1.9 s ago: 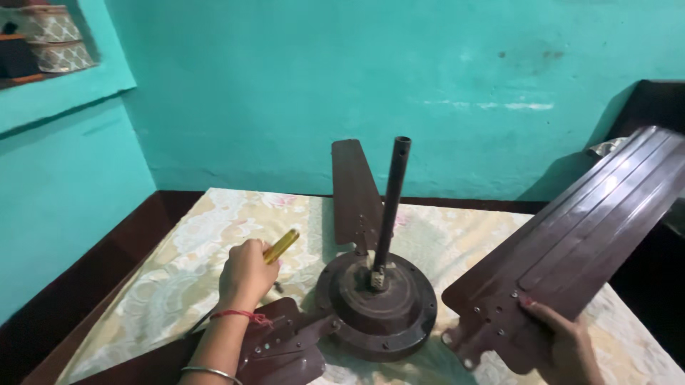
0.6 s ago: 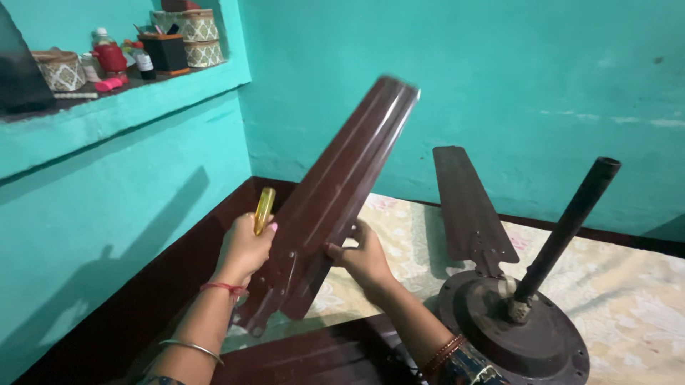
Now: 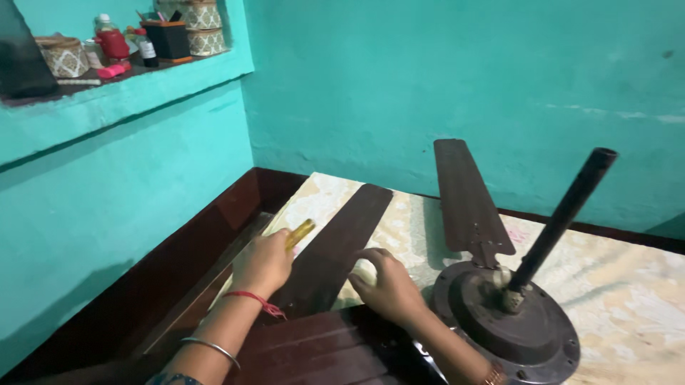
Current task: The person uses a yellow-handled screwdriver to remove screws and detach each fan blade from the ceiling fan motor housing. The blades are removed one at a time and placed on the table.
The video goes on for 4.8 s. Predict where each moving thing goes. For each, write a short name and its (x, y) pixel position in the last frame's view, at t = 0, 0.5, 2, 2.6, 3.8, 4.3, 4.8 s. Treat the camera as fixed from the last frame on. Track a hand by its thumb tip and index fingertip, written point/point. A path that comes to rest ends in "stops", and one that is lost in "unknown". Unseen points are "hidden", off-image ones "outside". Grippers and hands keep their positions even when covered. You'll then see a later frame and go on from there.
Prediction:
yellow-handled screwdriver: (291, 240) (492, 317) (514, 291) (627, 292) (653, 303) (661, 305) (677, 312)
ceiling fan motor with rod and blades: (506, 319) (510, 315) (496, 326) (482, 323) stops
left hand: (296, 250)/(289, 240) (488, 324)/(485, 314) (519, 314)/(501, 284) (649, 304)/(612, 262) (661, 316)/(649, 243) outside outside
right hand: (354, 278)/(359, 257) (579, 307)/(581, 288) (590, 343)/(565, 348) (569, 352)/(557, 361) (564, 356)/(550, 352) (569, 364)/(556, 353) (565, 365)/(558, 358)

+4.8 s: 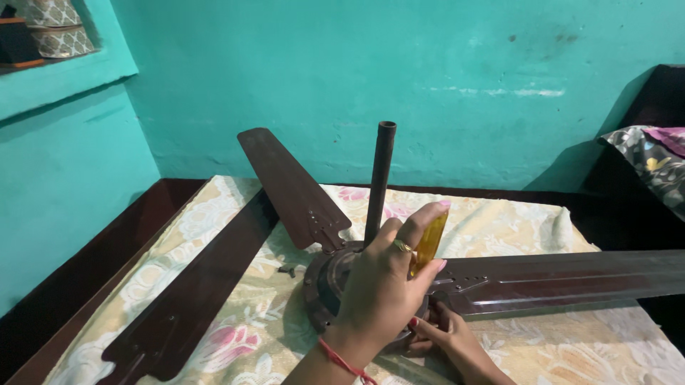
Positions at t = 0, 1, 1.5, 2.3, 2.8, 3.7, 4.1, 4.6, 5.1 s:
yellow-handled screwdriver: (422, 257) (438, 241) (422, 243) (417, 235) (442, 248) (429, 248) (430, 255) (434, 256) (439, 223)
left hand: (445, 263)/(440, 200) (459, 245)/(460, 183) (445, 244)/(444, 186) (430, 226)/(428, 177) (463, 245)/(456, 200) (446, 241)/(439, 192) (450, 245)/(447, 193) (461, 249)/(453, 192) (457, 230)/(453, 189)
right hand: (416, 318)/(417, 314) (413, 325)/(416, 310) (417, 326)/(420, 311) (411, 325)/(426, 335) (404, 328)/(403, 322) (405, 329)/(411, 323) stops

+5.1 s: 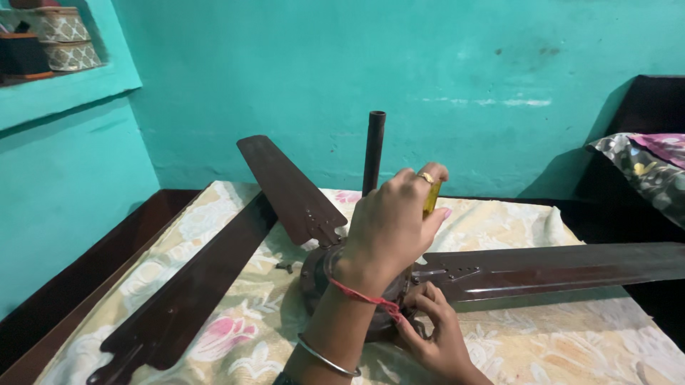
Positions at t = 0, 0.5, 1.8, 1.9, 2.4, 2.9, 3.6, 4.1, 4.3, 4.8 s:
yellow-handled screwdriver: (429, 205) (436, 220) (432, 219) (432, 219) (386, 201) (338, 183) (194, 204) (256, 173) (330, 170) (412, 206)
small dark screw: hidden hidden hidden hidden hidden hidden (253, 269) (261, 267) (264, 266) (273, 264)
left hand: (446, 211)/(441, 173) (450, 214)/(451, 162) (433, 230)/(439, 166) (441, 229)/(440, 166) (426, 237)/(447, 180) (357, 182)/(334, 119) (211, 201)/(176, 159) (269, 171)/(229, 103) (343, 174)/(308, 107) (422, 209)/(421, 157)
right hand: (397, 320)/(406, 310) (401, 323)/(400, 309) (402, 323)/(396, 307) (401, 322)/(397, 309) (400, 322)/(397, 308) (393, 307)/(393, 298) (263, 275)/(264, 261) (345, 311)/(345, 291) (394, 301)/(405, 267) (448, 305)/(420, 268)

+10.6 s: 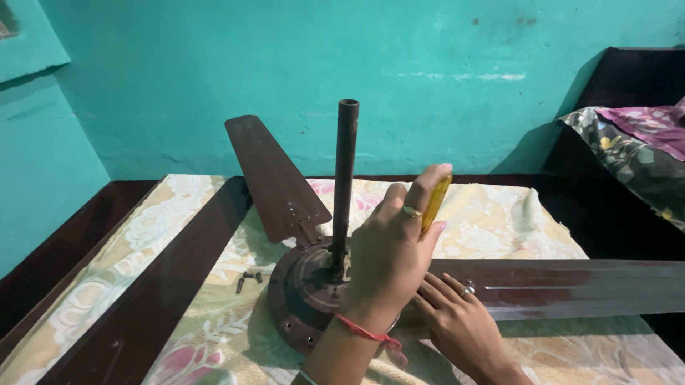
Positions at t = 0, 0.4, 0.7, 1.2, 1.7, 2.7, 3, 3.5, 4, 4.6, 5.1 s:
yellow-handled screwdriver: (428, 217) (420, 215) (437, 206) (428, 215) (420, 212) (424, 212) (367, 188) (105, 220) (230, 187) (413, 214) (410, 209)
small dark screw: hidden hidden hidden hidden hidden hidden (379, 290) (219, 290) (231, 293) (248, 298) (248, 298)
left hand: (445, 224)/(439, 163) (438, 220)/(425, 161) (450, 226)/(446, 166) (441, 220)/(436, 163) (435, 217)/(428, 154) (439, 215)/(432, 151) (395, 178)/(347, 111) (120, 201)/(11, 160) (254, 185)/(187, 106) (433, 217)/(421, 158) (428, 211)/(414, 151)
right hand: (429, 323)/(412, 285) (433, 322)/(409, 284) (429, 327)/(412, 292) (431, 323)/(412, 287) (430, 330)/(408, 284) (415, 298)/(411, 282) (379, 299)/(383, 288) (227, 291)/(235, 284) (354, 303)/(357, 286) (405, 328)/(405, 270) (415, 324)/(400, 266)

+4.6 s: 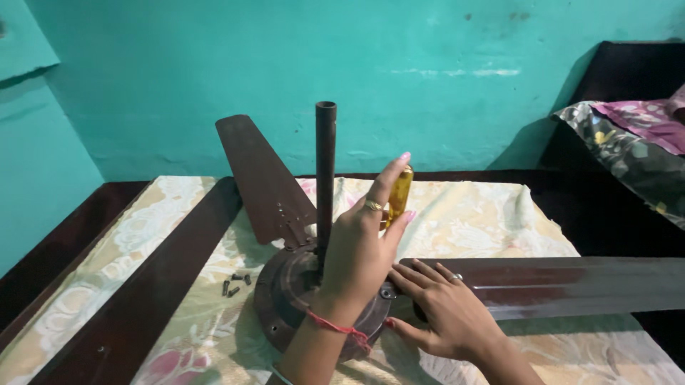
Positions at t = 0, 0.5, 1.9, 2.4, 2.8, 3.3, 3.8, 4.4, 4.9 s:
yellow-handled screwdriver: (396, 212) (392, 206) (385, 203) (389, 205) (392, 203) (397, 197) (432, 185) (412, 189) (413, 190)
left hand: (416, 214)/(402, 156) (411, 209)/(395, 149) (403, 203)/(382, 144) (408, 203)/(392, 145) (411, 204)/(393, 146) (415, 202)/(398, 142) (433, 197)/(445, 142) (424, 198)/(422, 142) (421, 200)/(423, 140)
right hand: (392, 325)/(393, 267) (402, 321)/(388, 264) (411, 317)/(392, 265) (411, 317)/(391, 264) (411, 316)/(392, 264) (408, 321)/(392, 263) (404, 328)/(387, 271) (410, 315)/(392, 267) (400, 331)/(394, 268)

